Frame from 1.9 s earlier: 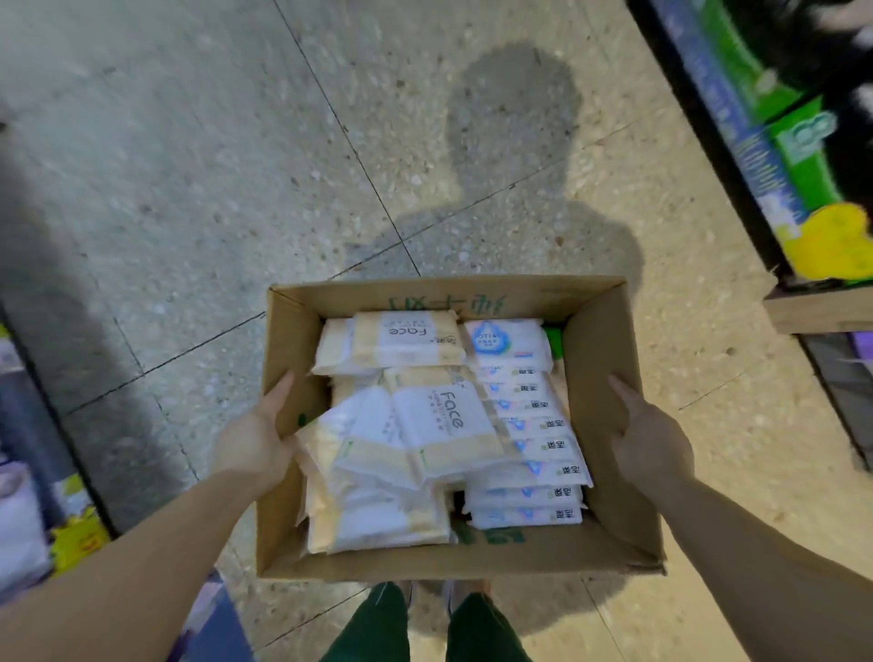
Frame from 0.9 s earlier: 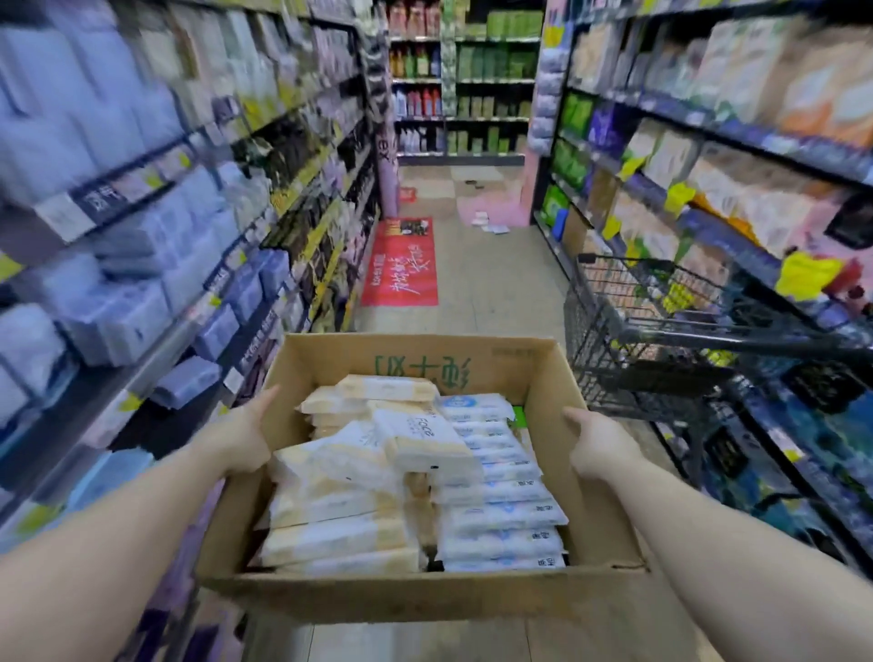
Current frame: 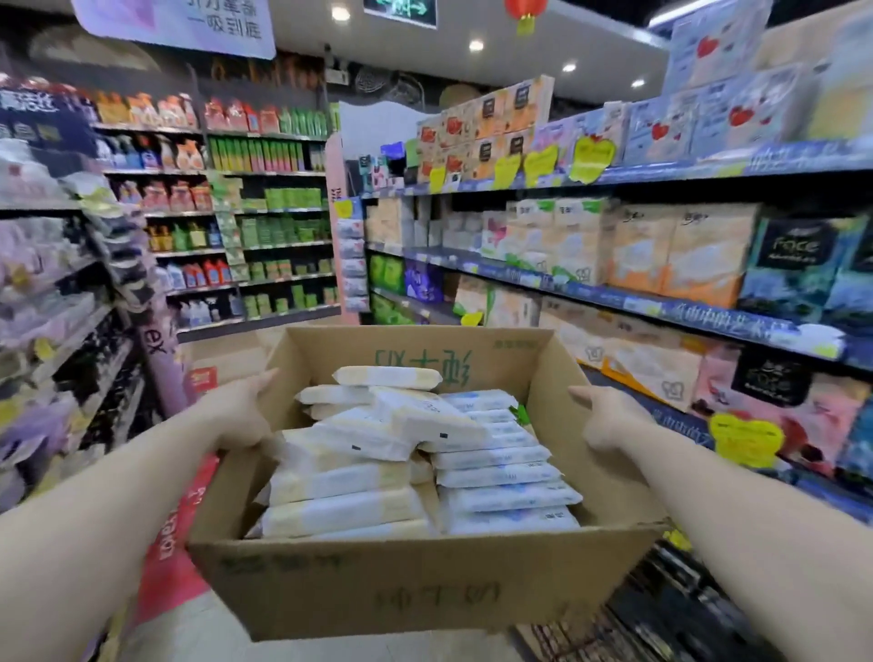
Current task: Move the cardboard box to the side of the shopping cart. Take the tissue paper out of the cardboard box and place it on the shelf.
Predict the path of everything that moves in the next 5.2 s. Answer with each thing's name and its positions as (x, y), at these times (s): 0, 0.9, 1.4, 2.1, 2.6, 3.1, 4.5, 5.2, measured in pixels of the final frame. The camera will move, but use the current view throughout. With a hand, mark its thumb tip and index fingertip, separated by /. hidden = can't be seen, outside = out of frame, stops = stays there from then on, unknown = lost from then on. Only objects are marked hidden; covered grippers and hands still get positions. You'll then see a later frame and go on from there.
open cardboard box: (426, 478) (624, 454) (616, 542) (589, 531) (589, 531) (589, 531) hidden hidden
beige Face tissue packs: hidden hidden hidden (601, 526) (599, 523) (607, 489) (398, 249) (430, 232)
left hand: (276, 448)/(274, 367) (557, 380)/(569, 370) unknown
right hand: (601, 428)/(566, 384) (772, 494)/(788, 460) (713, 568)/(751, 566) (630, 521)/(649, 531) (599, 535)/(607, 564) (633, 520)/(642, 524) (401, 246)/(405, 247) (436, 238)/(441, 232)

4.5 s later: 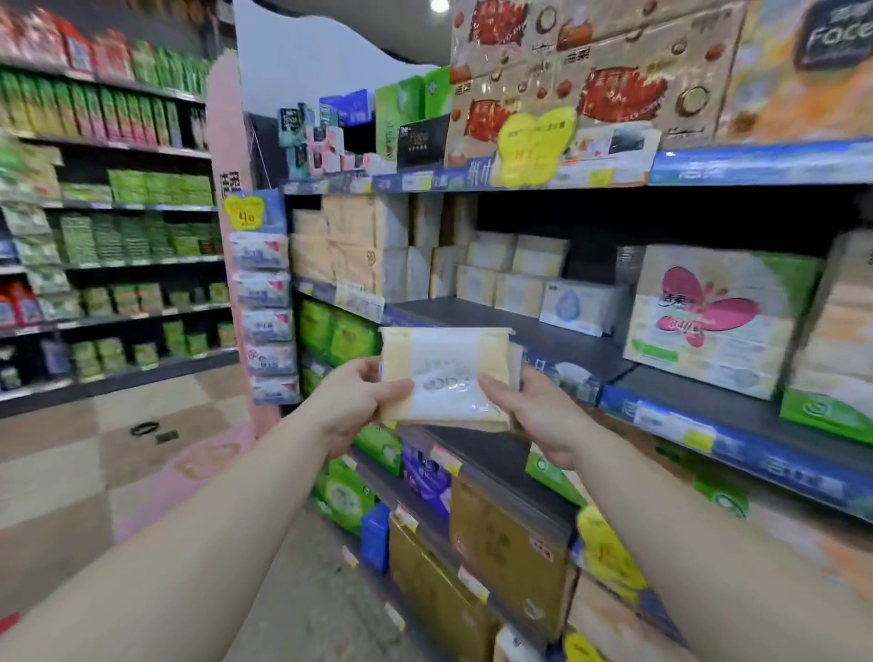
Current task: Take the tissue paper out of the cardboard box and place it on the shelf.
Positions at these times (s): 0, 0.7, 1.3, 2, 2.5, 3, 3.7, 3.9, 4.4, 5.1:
beige Face tissue packs: (447, 377) (476, 292) (484, 308) (480, 293) (482, 310) (482, 308) (477, 295) (475, 294) (466, 287) (466, 287)
left hand: (410, 387)/(406, 367) (444, 290)/(447, 278) (453, 308)/(458, 297) (455, 252)/(457, 237) (476, 286)/(487, 259) (446, 305)/(455, 291) (439, 290)/(444, 281) (444, 292)/(448, 281) (521, 315)/(529, 304) unknown
right hand: (473, 376)/(472, 367) (477, 295)/(487, 282) (483, 315)/(495, 300) (491, 312)/(492, 300) (478, 308)/(488, 296) (473, 302)/(481, 293) (475, 296)/(486, 292) (469, 297)/(475, 291) (528, 323)/(551, 311) unknown

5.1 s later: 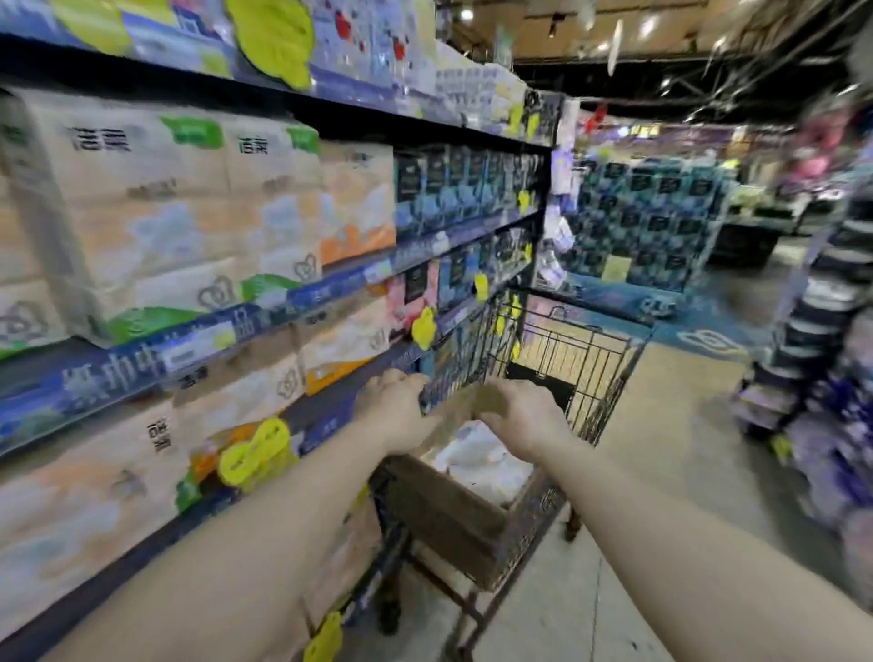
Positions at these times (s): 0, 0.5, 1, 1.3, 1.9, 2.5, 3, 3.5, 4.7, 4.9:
beige Face tissue packs: hidden hidden (482, 444) (485, 454) (498, 442) (369, 422) hidden hidden hidden hidden
left hand: (449, 413)/(427, 377) (464, 400)/(447, 389) (466, 452)/(459, 452) (471, 452)/(453, 469) (483, 434)/(468, 448) (362, 445)/(354, 439) unknown
right hand: (482, 411)/(485, 373) (506, 397)/(514, 383) (502, 427)/(505, 428) (498, 443)/(502, 453) (512, 437)/(507, 444) (389, 418)/(374, 425) unknown

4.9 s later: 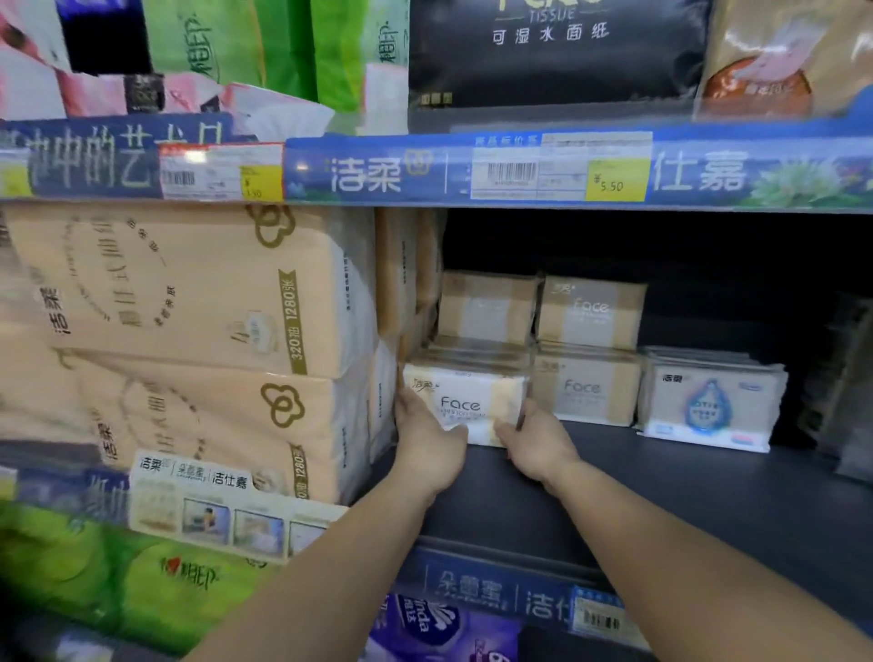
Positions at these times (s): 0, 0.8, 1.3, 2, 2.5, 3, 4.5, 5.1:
left hand: (458, 429)/(419, 398) (639, 488)/(596, 438) unknown
right hand: (497, 421)/(502, 413) (645, 486)/(653, 438) unknown

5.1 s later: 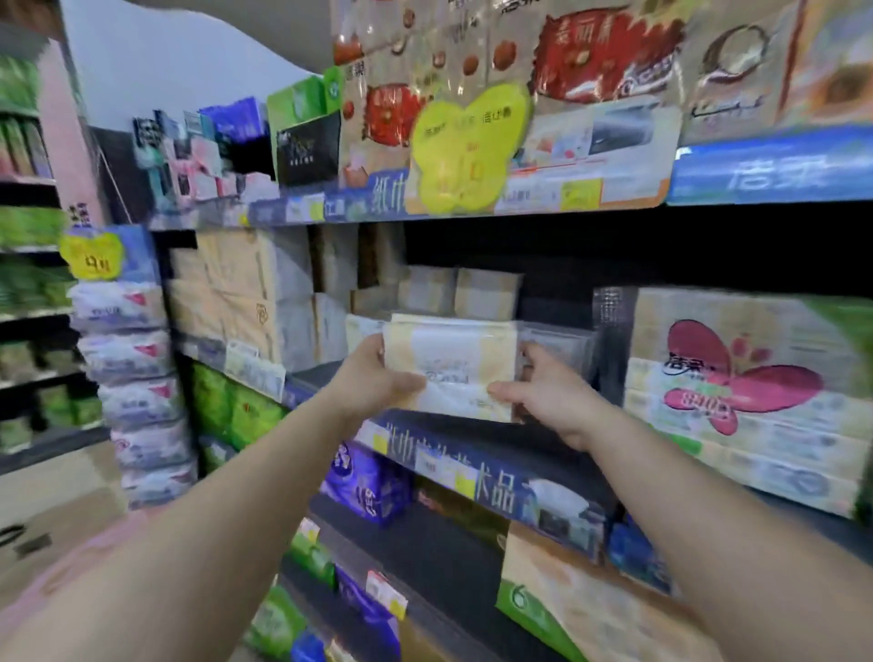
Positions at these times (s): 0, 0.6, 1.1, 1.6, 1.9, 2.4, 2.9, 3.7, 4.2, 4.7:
beige Face tissue packs: (450, 369) (446, 369) (454, 351) (444, 370) (451, 362) (454, 353) stops
left hand: (419, 386)/(414, 356) (420, 376)/(421, 353) (435, 328)/(445, 270) (416, 365)/(425, 351) (412, 357)/(403, 349) (423, 366)/(431, 338) (449, 367)/(455, 344) unknown
right hand: (487, 389)/(497, 350) (457, 389)/(464, 368) (448, 314)/(468, 282) (442, 394)/(468, 379) (463, 384)/(474, 378) (468, 363)/(469, 355) (478, 365)/(504, 356) unknown

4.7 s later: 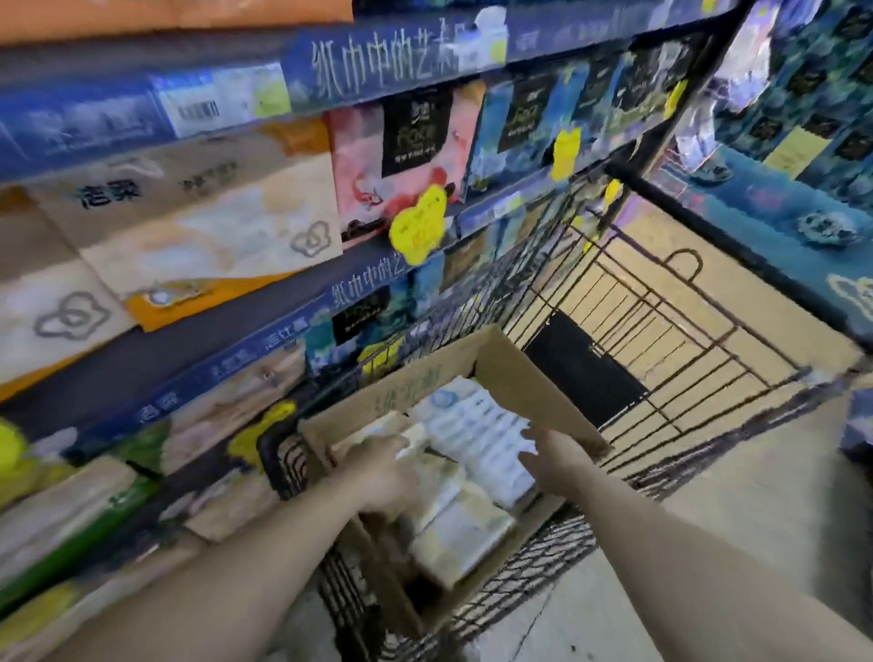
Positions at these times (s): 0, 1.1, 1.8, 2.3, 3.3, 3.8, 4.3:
beige Face tissue packs: (461, 532) (443, 484) (411, 487) (445, 516) (213, 653) hidden hidden
left hand: (432, 473)/(416, 443) (438, 487)/(411, 473) (402, 492)/(378, 491) (445, 519)/(422, 538) (135, 657)/outside unknown
right hand: (520, 452)/(525, 429) (466, 466)/(453, 449) (439, 456)/(426, 450) (461, 474)/(456, 475) (264, 526)/(278, 517) unknown

